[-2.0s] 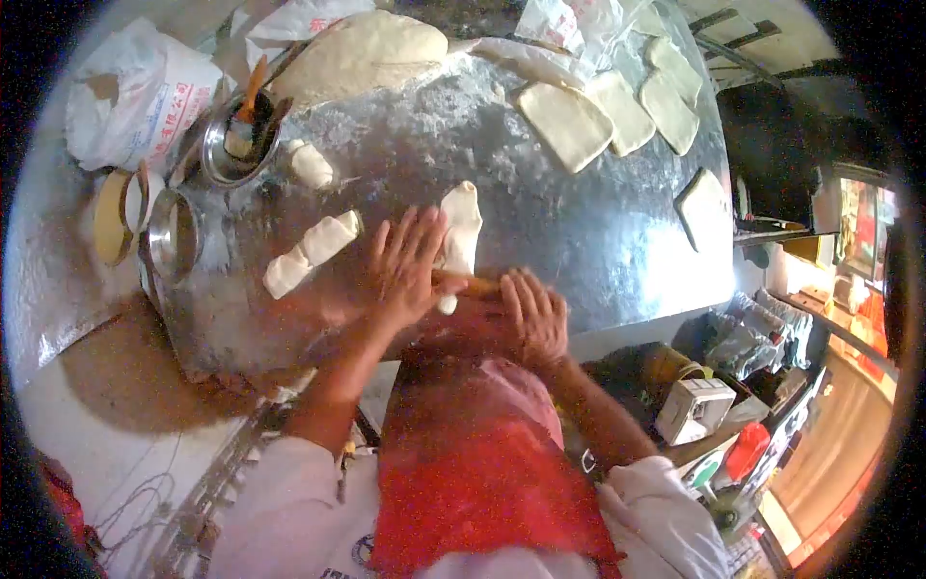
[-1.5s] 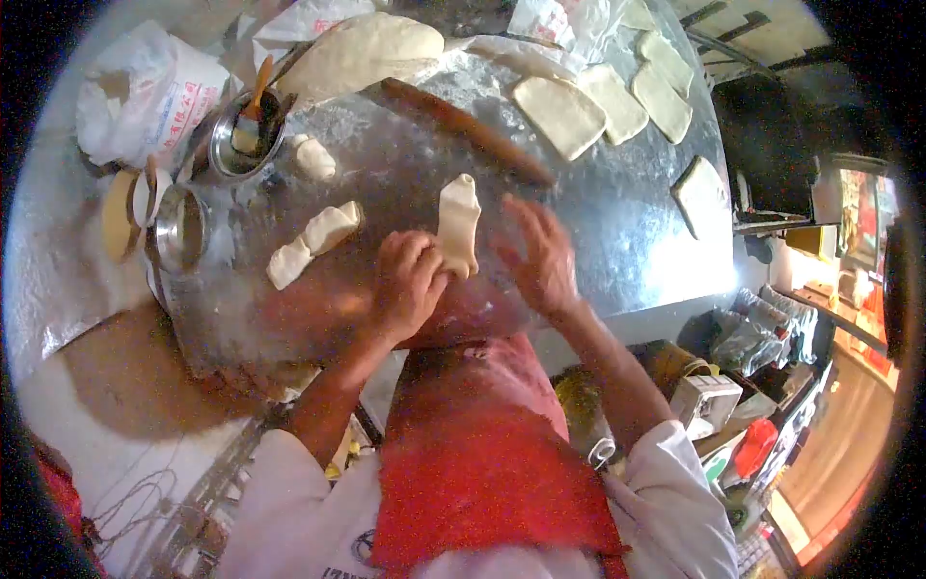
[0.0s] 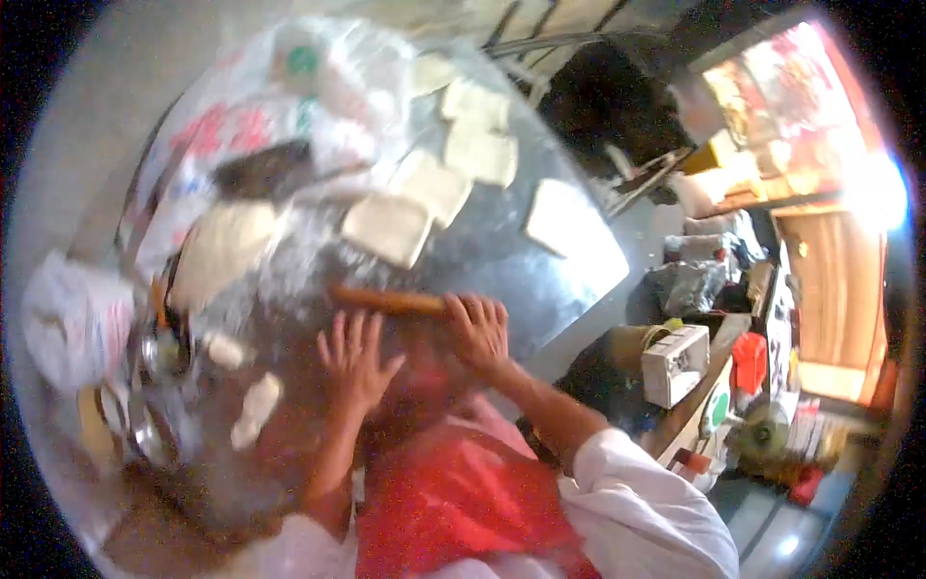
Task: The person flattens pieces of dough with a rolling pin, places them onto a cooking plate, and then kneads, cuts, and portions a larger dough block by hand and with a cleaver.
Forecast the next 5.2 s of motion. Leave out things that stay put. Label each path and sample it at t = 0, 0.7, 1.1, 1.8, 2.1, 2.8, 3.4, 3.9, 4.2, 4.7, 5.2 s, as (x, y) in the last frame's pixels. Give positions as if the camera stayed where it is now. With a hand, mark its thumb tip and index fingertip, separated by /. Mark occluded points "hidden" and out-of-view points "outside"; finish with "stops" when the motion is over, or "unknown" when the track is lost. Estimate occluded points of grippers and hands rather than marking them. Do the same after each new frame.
wooden rolling pin: (409, 304) (446, 302) (414, 335) (340, 357) (383, 385) (411, 404) (354, 379) (357, 370) (347, 354) (362, 371) (404, 412)
small dough piece: hidden (363, 381) (369, 359) (365, 361) (356, 348) (347, 350) (365, 356) (362, 346) (361, 346) (363, 340) (359, 349)
left hand: (398, 356)/(374, 317) (384, 337)/(352, 299) (347, 346)/(325, 320) (320, 332)/(288, 300) (351, 385)/(316, 351) (373, 390)/(364, 369) (335, 373)/(294, 345) (343, 374)/(303, 347) (324, 343)/(287, 317) (355, 364)/(310, 330) (329, 354)/(322, 342)
right hand: (452, 327)/(449, 295) (488, 325)/(488, 300) (469, 346)/(464, 325) (360, 329)/(355, 281) (416, 387)/(398, 357) (446, 409)/(430, 387) (391, 370)/(385, 325) (385, 357)/(377, 313) (368, 330)/(357, 281) (395, 352)/(387, 310) (451, 398)/(433, 379)

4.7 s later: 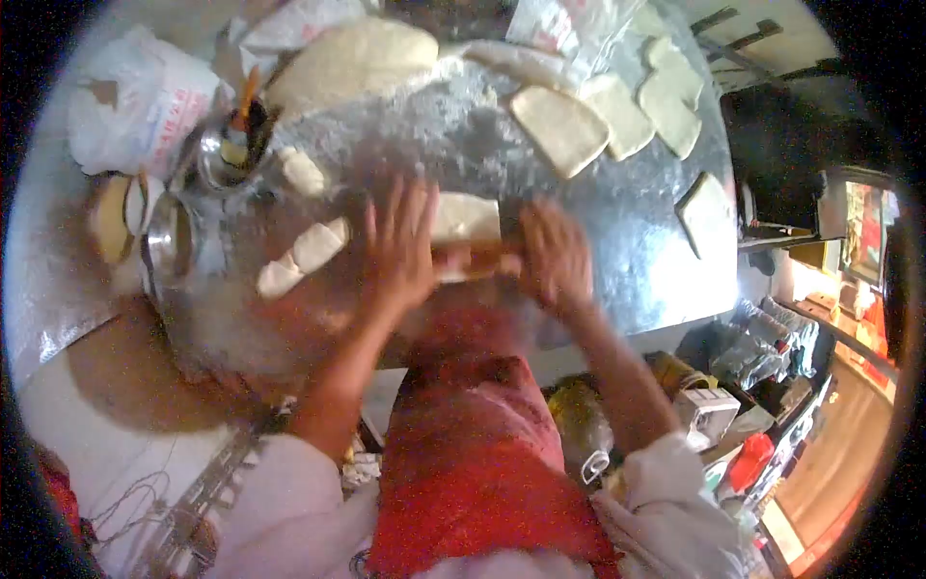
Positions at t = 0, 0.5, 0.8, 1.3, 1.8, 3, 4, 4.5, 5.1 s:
wooden rolling pin: (470, 259) (486, 323) (496, 324) (455, 250) (444, 207) (515, 238) (541, 328) (519, 236) (530, 224)
small dough piece: (462, 232) (451, 239) (443, 244) (446, 238) (451, 247) (448, 238) (657, 235) stops
small dough piece: (321, 243) (321, 243) (321, 243) (321, 243) (321, 243) (321, 243) (333, 247) (339, 249) (458, 155)
left hand: (459, 248)/(429, 185) (431, 225)/(427, 208) (416, 250)/(415, 243) (422, 224)/(408, 177) (406, 174)/(380, 130) (427, 230)/(410, 184) (370, 175)/(370, 161) (355, 267)/(336, 229) (446, 192)/(446, 144)
right hand: (510, 257)/(525, 208) (540, 337)/(535, 307) (539, 340)/(540, 315) (497, 242)/(497, 192) (479, 167)/(492, 115) (542, 296)/(550, 292) (555, 387)/(566, 369) (565, 275)/(575, 249) (577, 276)/(591, 252)

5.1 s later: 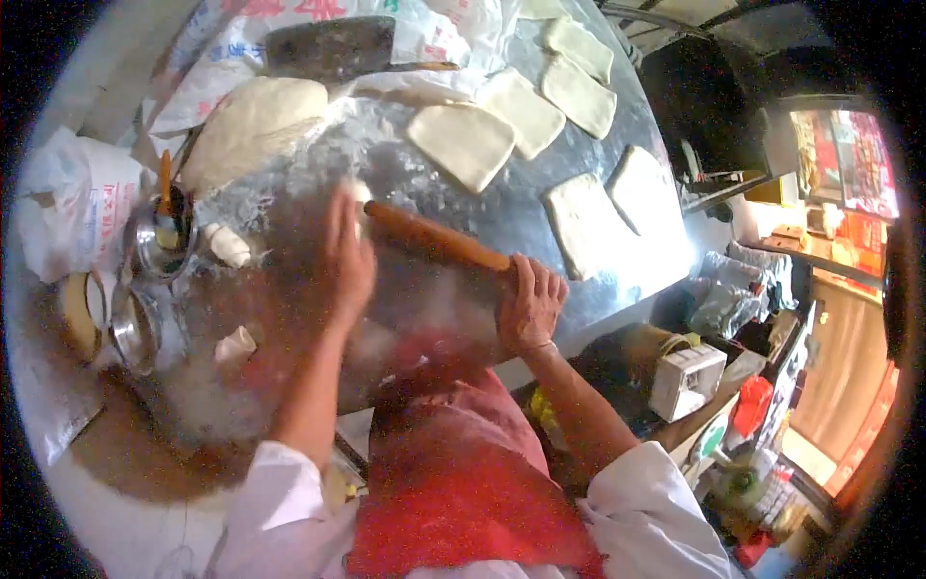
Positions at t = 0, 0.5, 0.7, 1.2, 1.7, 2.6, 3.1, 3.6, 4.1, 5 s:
wooden rolling pin: (453, 246) (467, 257) (412, 300) (392, 241) (397, 311) (400, 182) (398, 178) (481, 254) (480, 251) (382, 326)
small dough piece: (357, 203) (376, 321) (364, 321) (368, 305) (368, 311) (372, 298) (373, 312) (384, 316) (395, 319) (371, 298)
left hand: (361, 237)/(349, 191) (386, 273)/(351, 240) (322, 258)/(298, 223) (343, 193)/(314, 157) (375, 375)/(341, 337) (367, 265)/(369, 252) (362, 332)/(367, 320) (438, 296)/(420, 247) (428, 282)/(407, 228) (372, 321)/(336, 264)
right hand: (511, 287)/(519, 261) (518, 302)/(524, 275) (462, 318)/(461, 284) (425, 263)/(417, 223) (452, 338)/(447, 301) (383, 309)/(412, 258) (442, 226)/(442, 195) (519, 300)/(535, 263) (524, 296)/(537, 258) (419, 348)/(436, 292)

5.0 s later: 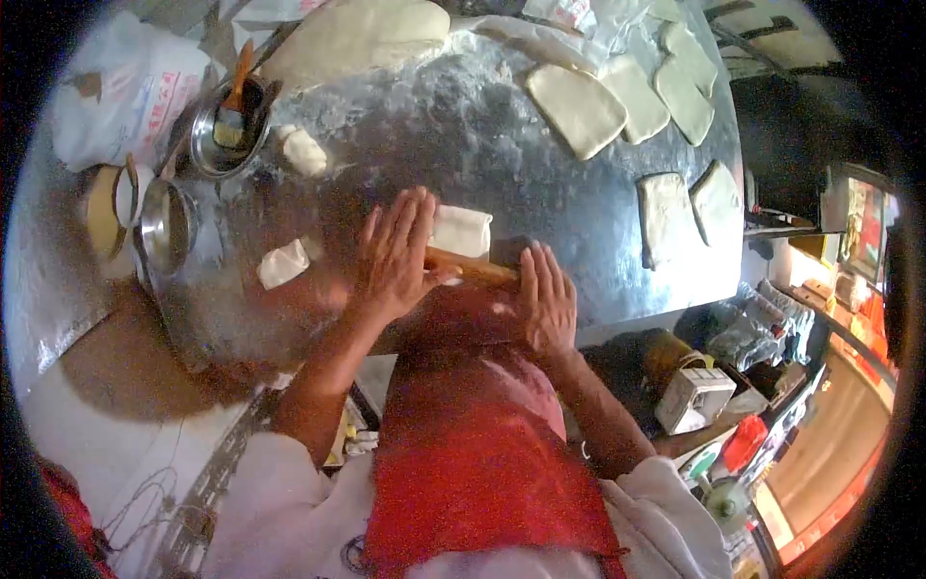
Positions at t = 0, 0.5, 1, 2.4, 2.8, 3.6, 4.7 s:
wooden rolling pin: (466, 268) (471, 290) (483, 326) (470, 278) (480, 327) (449, 203) (605, 308)
small dough piece: (460, 236) (456, 236) (444, 243) (455, 226) (457, 230) (447, 233) (432, 218)
left hand: (454, 261)/(432, 192) (458, 310)/(434, 243) (425, 240)/(416, 221) (447, 298)/(418, 240) (437, 221)/(427, 211) (423, 152)/(390, 100) (407, 193)/(402, 177)
right hand: (494, 299)/(525, 245) (501, 311)/(518, 266) (532, 338)/(529, 305) (510, 296)/(522, 251) (526, 337)/(526, 298) (493, 207)/(506, 158) (603, 358)/(615, 347)

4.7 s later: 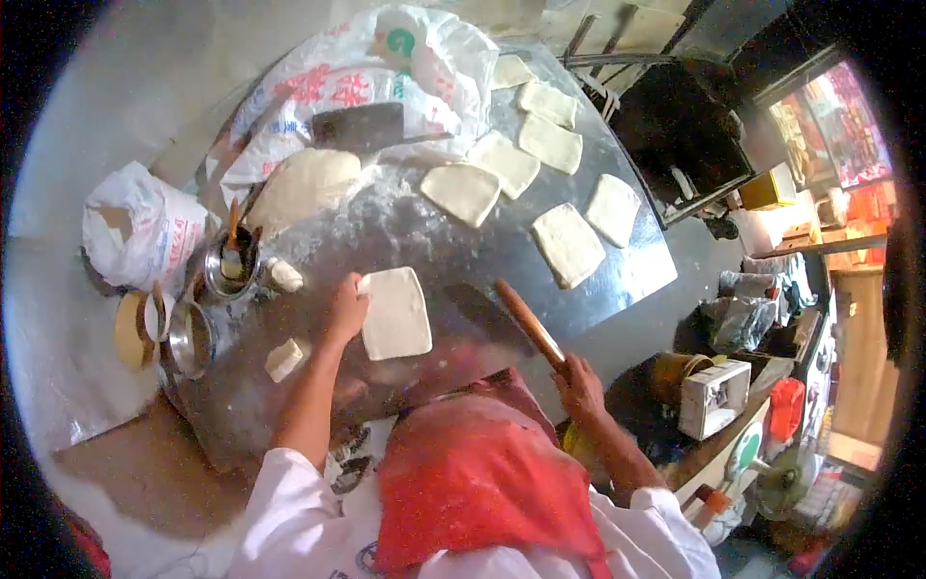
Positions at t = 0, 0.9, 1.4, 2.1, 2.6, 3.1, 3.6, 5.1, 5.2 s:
wooden rolling pin: (537, 333) (474, 308) (463, 291) (468, 294) (403, 321) (383, 292) (391, 319) (366, 252) (412, 266)
small dough piece: (394, 313) (411, 212) stops
small dough piece: (284, 359) (291, 354) (348, 321) (395, 329) (384, 337) (384, 329) (382, 334) (398, 327) (398, 327)
left hand: (363, 293)/(359, 284) (290, 357)/(276, 341) (360, 346)/(334, 319) (407, 328)/(384, 302) (351, 283)/(326, 257) (345, 246)/(330, 226) (389, 381)/(368, 354) (398, 313)/(393, 301) (424, 309)/(409, 283)
right hand: (556, 377)/(564, 364) (516, 340)/(518, 316) (505, 311)/(504, 288) (509, 322)/(506, 295) (445, 326)/(434, 298) (421, 300)/(413, 269) (439, 329)/(433, 304) (416, 277)/(400, 251) (463, 293)/(455, 263)

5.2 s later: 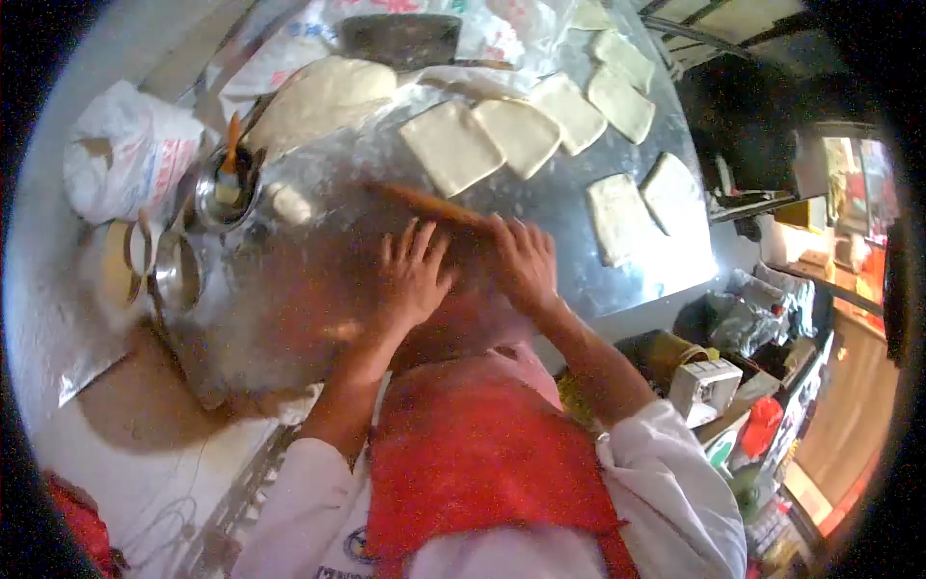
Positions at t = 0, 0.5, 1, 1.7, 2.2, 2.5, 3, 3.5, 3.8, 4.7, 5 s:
wooden rolling pin: (446, 211) (521, 241) (521, 225) (419, 301) (419, 287) (428, 308) (449, 351) (459, 338) (433, 323) (403, 242) (434, 319)
small dough piece: (422, 283) (424, 282) (427, 281) (403, 276) (406, 279) (406, 275) (412, 279) (403, 289) (401, 288) (401, 278) (405, 274)
left hand: (454, 266)/(441, 233) (473, 264)/(460, 213) (442, 258)/(411, 213) (405, 319)/(374, 270) (402, 286)/(371, 235) (422, 343)/(387, 289) (385, 261)/(378, 251) (439, 333)/(437, 307) (362, 296)/(343, 266) (386, 236)/(352, 192) (418, 354)/(383, 308)
right hand: (500, 253)/(498, 217) (562, 284)/(575, 257) (563, 272)/(575, 245) (452, 310)/(467, 260) (451, 287)/(460, 238) (464, 326)/(469, 287) (485, 343)/(482, 308) (506, 349)/(500, 328) (476, 331)/(467, 297) (424, 193)/(430, 147) (476, 328)/(469, 292)

